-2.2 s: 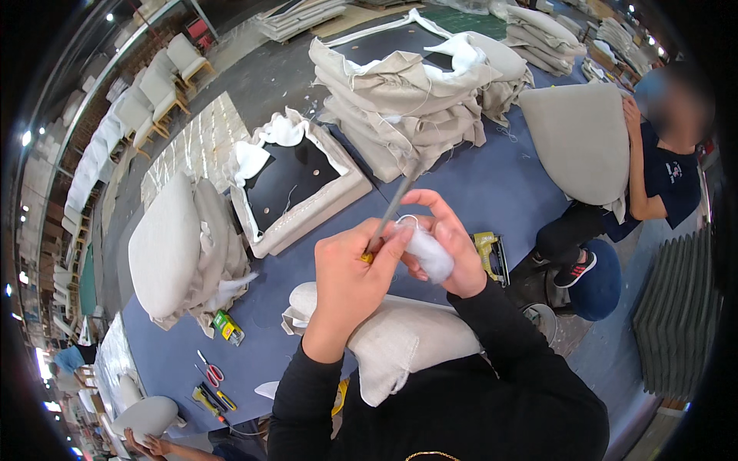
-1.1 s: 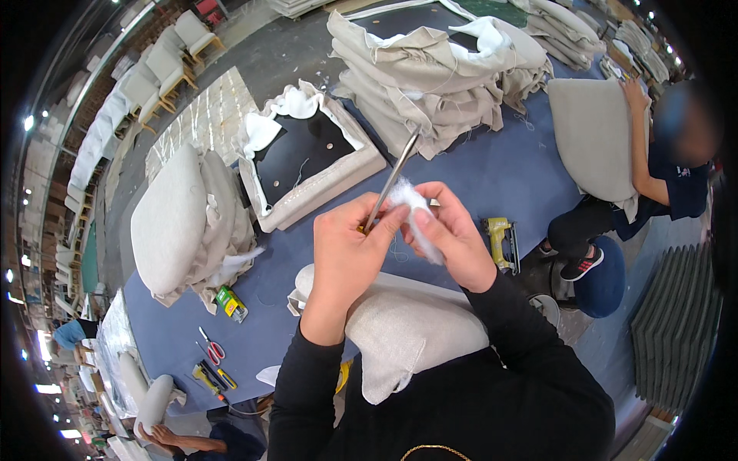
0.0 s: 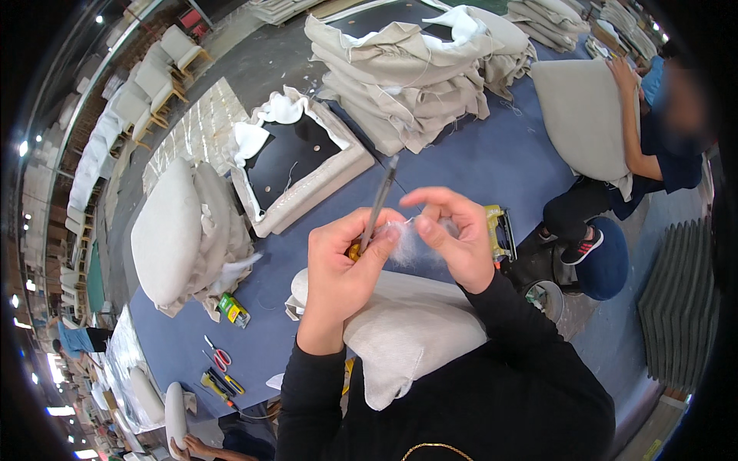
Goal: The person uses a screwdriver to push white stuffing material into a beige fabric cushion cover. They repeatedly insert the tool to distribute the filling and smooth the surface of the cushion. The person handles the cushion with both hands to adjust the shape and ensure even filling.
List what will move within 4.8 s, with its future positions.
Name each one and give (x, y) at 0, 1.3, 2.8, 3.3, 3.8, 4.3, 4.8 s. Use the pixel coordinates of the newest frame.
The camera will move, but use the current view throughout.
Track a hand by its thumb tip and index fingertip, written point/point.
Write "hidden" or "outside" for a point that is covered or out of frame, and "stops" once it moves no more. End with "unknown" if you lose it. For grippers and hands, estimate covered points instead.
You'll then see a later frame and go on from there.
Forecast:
yellow and blue screwdriver: (369, 229) (334, 271) (342, 290) (348, 303) (351, 322) (349, 331) (343, 333)
beige fabric cushion: (401, 328) (370, 269) (363, 250) (370, 261) (383, 279) (379, 286) (372, 290)
wad of white stuffing: (450, 228) hidden hidden (449, 238) (447, 249) (446, 261) (444, 272)
small tuft of white stuffing: (402, 242) (385, 239) (395, 244) hidden hidden hidden hidden
left hand: (393, 228)/(399, 223) (365, 251)/(355, 236) (347, 290)/(346, 278) (356, 301)/(354, 291) (359, 324)/(357, 309) (353, 334)/(353, 319) (346, 338)/(343, 323)
right hand: (414, 223)/(409, 201) (396, 196)/(402, 190) (405, 225)/(396, 211) (434, 297)/(412, 242) (437, 322)/(422, 281) (435, 336)/(421, 292) (431, 340)/(415, 265)

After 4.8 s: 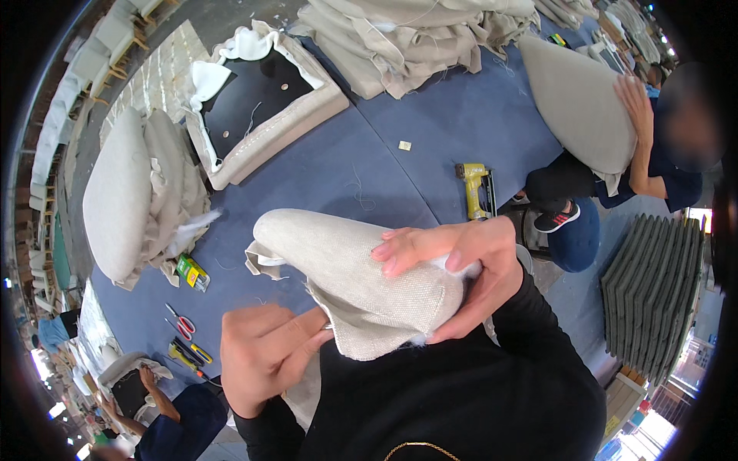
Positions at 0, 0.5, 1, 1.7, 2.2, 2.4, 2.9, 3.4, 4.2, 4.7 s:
yellow and blue screwdriver: (324, 328) (324, 354) (314, 361) (310, 360) (303, 352) (302, 352) (202, 363) (139, 299) (493, 142) (460, 121)
beige fabric cushion: (360, 277) (356, 282) (348, 291) (346, 294) (338, 292) (339, 293) (323, 284) (342, 252) (436, 266) (436, 266)
wad of white stuffing: (459, 265) (457, 280) (446, 286) (431, 295) (421, 290) (421, 295) (391, 281) (400, 222) (521, 167) (488, 130)
left hand: (327, 332)/(323, 317) (328, 355)/(328, 335) (318, 366)/(313, 349) (317, 364)/(310, 344) (311, 358)/(304, 340) (309, 357)/(303, 342) (191, 395)/(167, 349) (106, 325)/(70, 239) (509, 149)/(503, 140) (488, 124)/(465, 129)
right hand: (430, 337)/(436, 266) (421, 347)/(419, 270) (414, 361)/(394, 326) (403, 355)/(397, 324) (404, 356)/(377, 323) (403, 356)/(379, 328) (371, 333)/(358, 321) (369, 283)/(343, 205) (555, 135)/(521, 108) (482, 125)/(466, 128)

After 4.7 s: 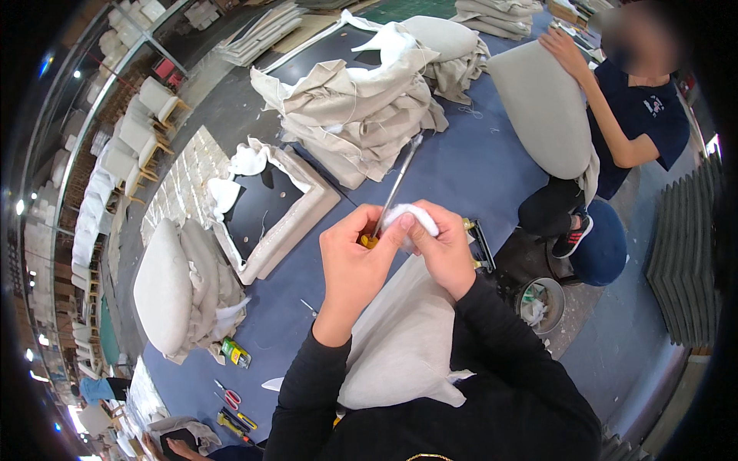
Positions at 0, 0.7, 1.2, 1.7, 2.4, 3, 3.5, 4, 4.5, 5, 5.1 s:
yellow and blue screwdriver: (381, 222) (367, 232) (441, 252) (352, 218) (401, 273) (356, 297) (329, 306) (345, 339) (344, 322) (337, 311) (340, 319)
beige fabric cushion: (401, 340) (401, 340) (401, 340) (374, 344) (308, 302) (306, 302) (304, 303) (292, 303) (280, 309) (280, 322) (278, 323)
wad of white stuffing: (412, 219) (429, 224) (391, 226) (361, 228) (400, 273) (355, 299) (327, 306) (336, 316) (344, 327) (325, 316) (326, 325)
small tuft of white stuffing: hidden (393, 220) (385, 245) (324, 225) (371, 274) (324, 299) (286, 303) (261, 316) (282, 324) (304, 331) (319, 345)
left hand: (404, 217)/(391, 226) (384, 228)/(379, 221) (377, 240)/(375, 249) (382, 419)/(357, 349) (247, 289)/(238, 262) (244, 286)/(241, 266) (246, 271)/(245, 272) (243, 292)/(239, 286) (230, 309)/(233, 297) (239, 336)/(233, 302) (239, 336)/(234, 303)
right hand: (403, 218)/(396, 221) (413, 238)/(396, 210) (429, 246)/(428, 225) (332, 220)/(325, 211) (373, 272)/(372, 267) (330, 305)/(324, 286) (294, 306)/(291, 295) (323, 334)/(327, 329) (318, 344)/(316, 330) (307, 328)/(300, 324) (314, 333)/(304, 331)

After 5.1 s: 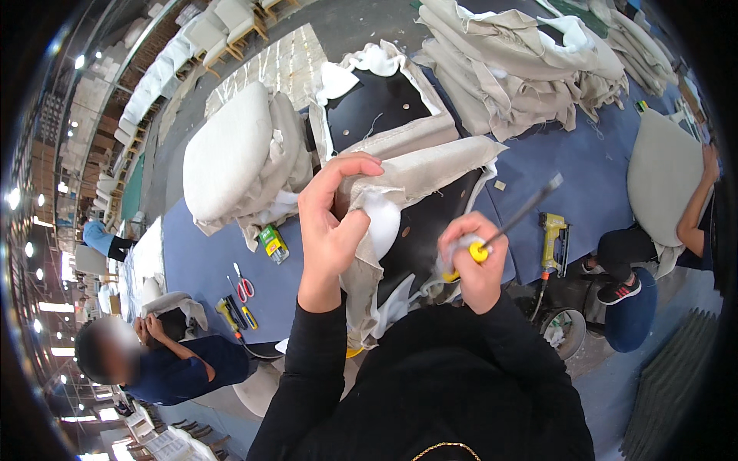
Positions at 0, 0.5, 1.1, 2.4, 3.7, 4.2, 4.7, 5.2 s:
yellow and blue screwdriver: (487, 244) (475, 239) (479, 230) (550, 216) (590, 232) (540, 237) (523, 251) (480, 227)
beige fabric cushion: (409, 221) (440, 221) (450, 221) (541, 276) (528, 225) (493, 236) (463, 236) (457, 229)
wad of white stuffing: (466, 245) (468, 241) (474, 235) (555, 222) (588, 233) (534, 237) (515, 249) (476, 227)
small tuft of white stuffing: (443, 265) hidden hidden (517, 215) (565, 229) (499, 214) (479, 225) (436, 218)
left hand: (357, 216)/(374, 173) (406, 228)/(431, 198) (410, 228)/(431, 202) (507, 219)/(505, 169) (498, 217)/(517, 207) (475, 212)/(502, 181) (438, 180)/(446, 164) (433, 187)/(435, 170)
right hand: (444, 249)/(439, 242) (428, 222)/(436, 224) (436, 223)/(433, 228) (535, 231)/(530, 228) (577, 221)/(575, 220) (512, 222)/(518, 219) (494, 237)/(503, 237) (450, 234)/(463, 218)

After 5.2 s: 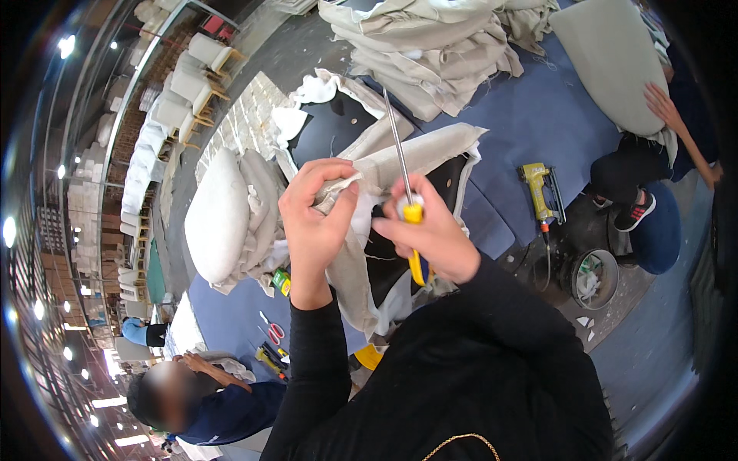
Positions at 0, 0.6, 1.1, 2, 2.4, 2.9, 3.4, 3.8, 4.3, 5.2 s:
yellow and blue screwdriver: (412, 204) (412, 256) (397, 256) (408, 264) (461, 296) (511, 317) (536, 327) (535, 322) (527, 338) (533, 335)
beige fabric cushion: (394, 213) (375, 221) (375, 215) (389, 213) (398, 228) (428, 251) (436, 257) (437, 259) (438, 263) (438, 268)
left hand: (351, 186)/(347, 170) (316, 186)/(319, 185) (321, 198)/(328, 194) (338, 205)/(344, 197) (378, 272)/(351, 200) (420, 309)/(402, 230) (448, 327)/(432, 250) (439, 324)/(421, 246) (440, 332)/(401, 301) (437, 339)/(405, 292)
right hand: (382, 220)/(394, 201) (412, 268)/(404, 242) (396, 269)/(388, 243) (410, 271)/(401, 254) (465, 304)/(455, 288) (507, 324)/(501, 306) (532, 337)/(525, 312) (530, 330)/(526, 310) (524, 346)/(520, 324) (527, 341)/(524, 318)

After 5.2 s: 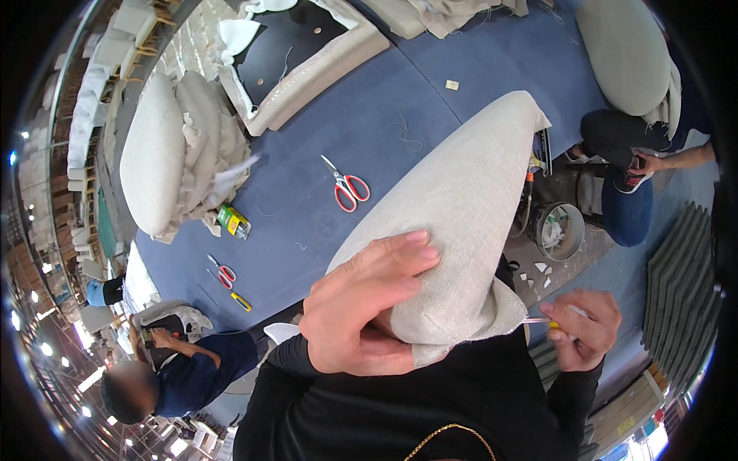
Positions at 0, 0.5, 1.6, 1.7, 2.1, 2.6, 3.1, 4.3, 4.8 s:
yellow and blue screwdriver: (550, 323) (537, 322) (525, 321) (527, 325) (556, 308) (573, 222) (559, 203) (588, 188) (580, 192)
beige fabric cushion: (444, 230) (451, 226) (442, 221) (442, 221) (440, 217) (457, 217) (467, 214) (438, 208) (414, 211)
left hand: (447, 331)/(414, 279) (442, 334)/(407, 279) (439, 317)/(398, 259) (436, 320)/(395, 264) (435, 316)/(409, 288) (427, 340)/(428, 303) (456, 351)/(509, 302) (420, 321)/(423, 269) (412, 346)/(443, 250)
right hand: (542, 328)/(542, 301) (527, 331)/(529, 306) (521, 332)/(516, 307) (522, 335)/(517, 309) (544, 335)/(545, 300) (570, 239)/(537, 214) (559, 211)/(532, 195) (605, 197)/(567, 177) (596, 216)/(555, 184)

